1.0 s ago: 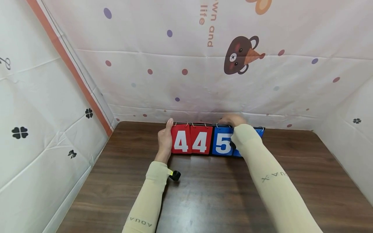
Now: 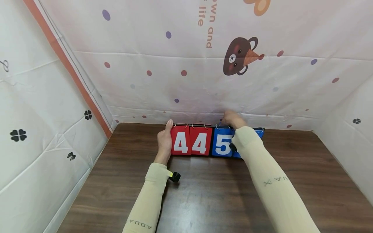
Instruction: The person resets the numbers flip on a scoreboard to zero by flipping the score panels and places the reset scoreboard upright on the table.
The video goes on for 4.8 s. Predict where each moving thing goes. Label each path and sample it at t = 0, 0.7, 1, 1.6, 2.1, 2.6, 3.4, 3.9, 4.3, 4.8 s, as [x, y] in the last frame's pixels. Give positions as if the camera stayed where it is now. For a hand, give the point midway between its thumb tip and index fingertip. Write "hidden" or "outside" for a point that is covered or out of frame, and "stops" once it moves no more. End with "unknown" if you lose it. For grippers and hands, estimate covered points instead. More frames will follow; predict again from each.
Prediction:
blue score card 5/4: hidden [218, 120] [217, 116] [222, 109] [227, 107] [230, 112] [228, 133] [224, 141] stops
right hand: [225, 125] [223, 119] [223, 110] [229, 98] [237, 95] [239, 100] [234, 136] [227, 155] [225, 157] [223, 157]

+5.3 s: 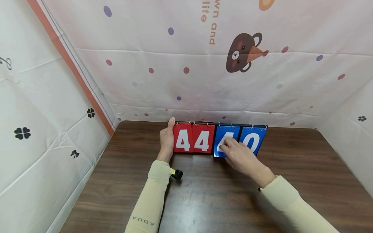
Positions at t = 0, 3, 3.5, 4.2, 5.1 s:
blue score card 4/3: hidden hidden [223, 121] [221, 116] [226, 106]

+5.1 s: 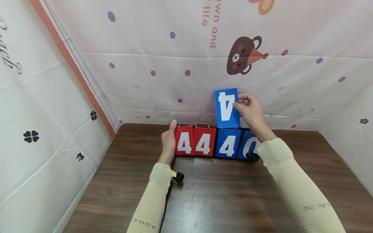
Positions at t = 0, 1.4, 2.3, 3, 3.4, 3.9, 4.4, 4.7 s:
blue score card 4/3: [227, 108] [230, 132] [227, 143] stops
right hand: [238, 100] [236, 140] [228, 159] [226, 158] stops

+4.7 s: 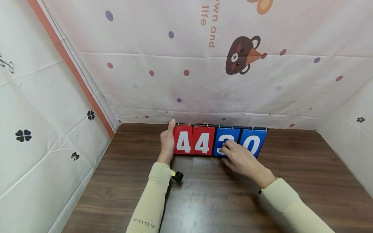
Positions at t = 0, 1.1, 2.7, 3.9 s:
right hand: [223, 158] [226, 121] [230, 124] [231, 116]

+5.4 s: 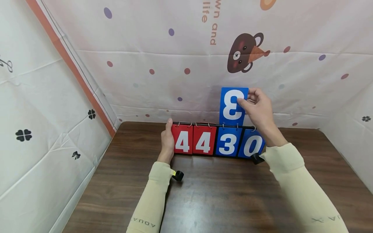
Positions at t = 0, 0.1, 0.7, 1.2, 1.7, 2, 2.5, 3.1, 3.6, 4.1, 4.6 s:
blue score card 3/2: [234, 106] [235, 107] [236, 117] [230, 133] [227, 141] stops
right hand: [243, 95] [244, 96] [240, 116] [233, 142] [229, 156] [228, 157] [226, 156] [226, 158] [225, 157] [222, 133] [225, 114]

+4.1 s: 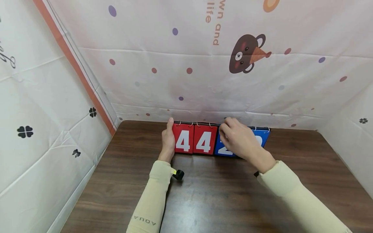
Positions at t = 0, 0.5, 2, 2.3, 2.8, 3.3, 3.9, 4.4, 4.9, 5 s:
blue score card 2/1: hidden hidden hidden [224, 120] [223, 119] [225, 115] [227, 109] [231, 105] [234, 110] [235, 112]
right hand: [223, 133] [226, 114] unknown

